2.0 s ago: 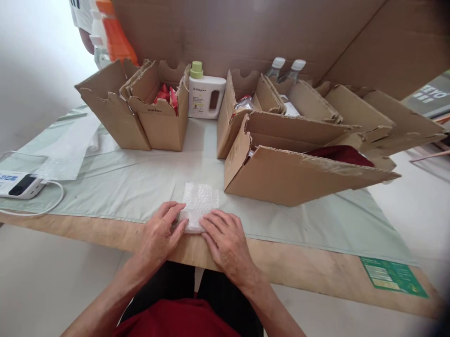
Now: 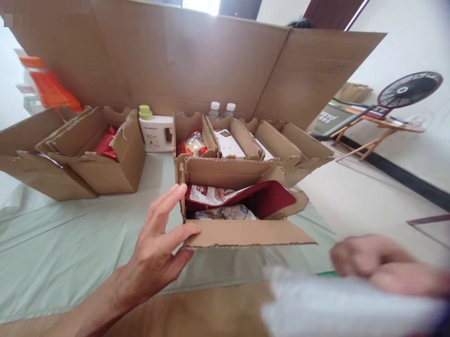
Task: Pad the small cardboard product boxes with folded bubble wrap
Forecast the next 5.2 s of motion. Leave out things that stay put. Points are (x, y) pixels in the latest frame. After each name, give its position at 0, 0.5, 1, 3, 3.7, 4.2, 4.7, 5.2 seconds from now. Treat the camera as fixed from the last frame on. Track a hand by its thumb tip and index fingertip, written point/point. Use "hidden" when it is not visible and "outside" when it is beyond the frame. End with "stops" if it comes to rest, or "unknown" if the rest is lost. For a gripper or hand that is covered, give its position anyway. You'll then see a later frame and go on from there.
bubble wrap strip: hidden (237, 205) (225, 208) outside (83, 279) (77, 249) (103, 159) (103, 159)
cardboard box with maroon and white pouches: (239, 208) (233, 211) (230, 210) (131, 257) (157, 226) (158, 215) (145, 155) (145, 155)
left hand: (187, 227)/(200, 228) (184, 231)/(199, 233) (186, 232)/(198, 232) (35, 297)/(60, 252) (144, 283)/(123, 230) (137, 275)/(135, 228) (129, 211)/(133, 211) (160, 210)/(162, 190)

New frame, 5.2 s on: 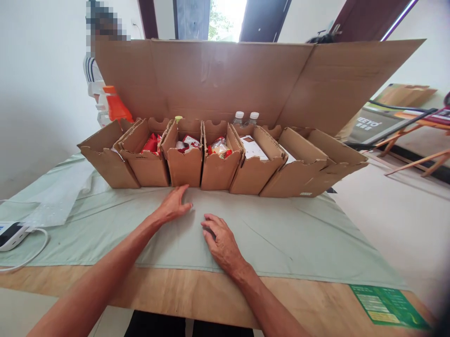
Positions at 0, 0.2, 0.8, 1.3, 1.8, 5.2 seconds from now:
cardboard box with red snack bags: (148, 154) (148, 154) (143, 154) (185, 242) (192, 232) (231, 190)
bubble wrap strip: (55, 198) (55, 198) (55, 198) (55, 198) (55, 198) (113, 255)
left hand: (189, 203)/(191, 187) (177, 238)/(185, 220) (132, 247)/(139, 238) (125, 246)/(118, 228) (157, 264)/(153, 237) (80, 215)/(89, 214)
right hand: (206, 231)/(198, 226) (206, 230)/(199, 227) (147, 160)/(141, 159) (252, 236)/(249, 217) (234, 268)/(235, 255) unknown

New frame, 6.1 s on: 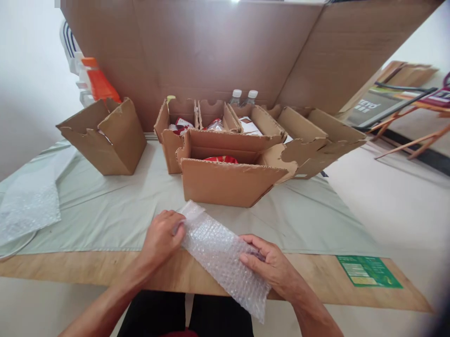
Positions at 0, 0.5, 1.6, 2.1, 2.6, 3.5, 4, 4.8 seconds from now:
cardboard box with red snack bags: (229, 170) (229, 170) (238, 178) (239, 169) stops
bubble wrap strip: (224, 259) (217, 233) (226, 222) (226, 222) (219, 232) (177, 259) (168, 245) (167, 227)
left hand: (180, 224)/(184, 225) (151, 225)/(146, 209) unknown
right hand: (240, 254)/(234, 249) (271, 224)/(269, 218) (269, 205)/(267, 209) (253, 230)/(245, 215) (299, 251)/(293, 242) (194, 318)/(198, 273) (197, 292)/(184, 278) (185, 266)/(172, 265)

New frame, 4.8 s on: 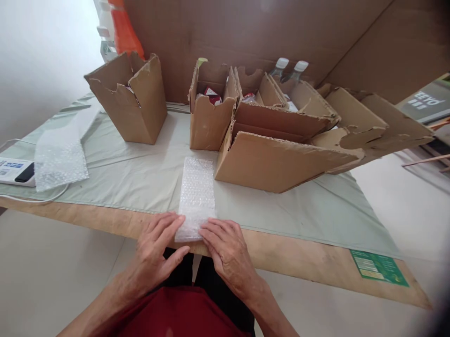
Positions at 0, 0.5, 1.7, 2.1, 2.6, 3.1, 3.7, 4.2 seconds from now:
cardboard box with red snack bags: (278, 152) (278, 152) (278, 152) (278, 152) (278, 152) (283, 152) (285, 142) (282, 157)
bubble wrap strip: (197, 199) (194, 195) (202, 209) (199, 236) (244, 242) (357, 126) (304, 155) (306, 158)
left hand: (183, 237)/(186, 216) (183, 216)/(185, 206) (176, 219)/(174, 202) (195, 241)/(191, 202) (215, 251)/(238, 219) (242, 156)/(250, 157) (242, 155)/(249, 133) (255, 177)/(237, 146)
right hand: (209, 236)/(197, 233) (209, 231)/(200, 224) (207, 225)/(204, 212) (211, 248)/(216, 215) (261, 251)/(255, 237) (379, 128)/(378, 125) (329, 148)/(335, 154) (311, 181)/(303, 180)

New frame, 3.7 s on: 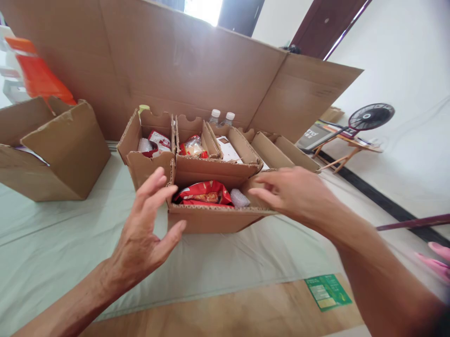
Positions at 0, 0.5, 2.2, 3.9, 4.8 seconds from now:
cardboard box with red snack bags: (214, 198) (220, 205) (108, 217) (96, 151) (96, 151)
bubble wrap strip: (240, 198) (242, 199) (118, 245) hidden hidden
cardboard box with white and purple cartons: (49, 152) (49, 152) (49, 152) (37, 149) outside
left hand: (175, 216)/(177, 194) (196, 236)/(177, 196) (72, 289)/(79, 268) outside unknown
right hand: (256, 191)/(262, 195) (249, 226)/(245, 219) (139, 262)/(133, 256) (144, 242)/(135, 242) (152, 254)/(144, 251)

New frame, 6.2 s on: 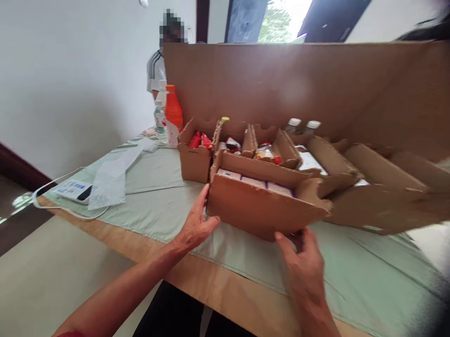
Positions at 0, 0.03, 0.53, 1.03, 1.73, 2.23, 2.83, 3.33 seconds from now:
bubble wrap strip: (109, 183) (109, 183) (109, 183) (102, 182) (184, 248) (225, 255) (238, 264) (237, 260)
left hand: (216, 219)/(211, 185) (213, 222)/(211, 189) (112, 207)/(118, 200) (124, 199)/(129, 203) (156, 219)/(155, 211) (179, 239)/(180, 222) (206, 255)/(210, 261) (212, 269)/(220, 271)

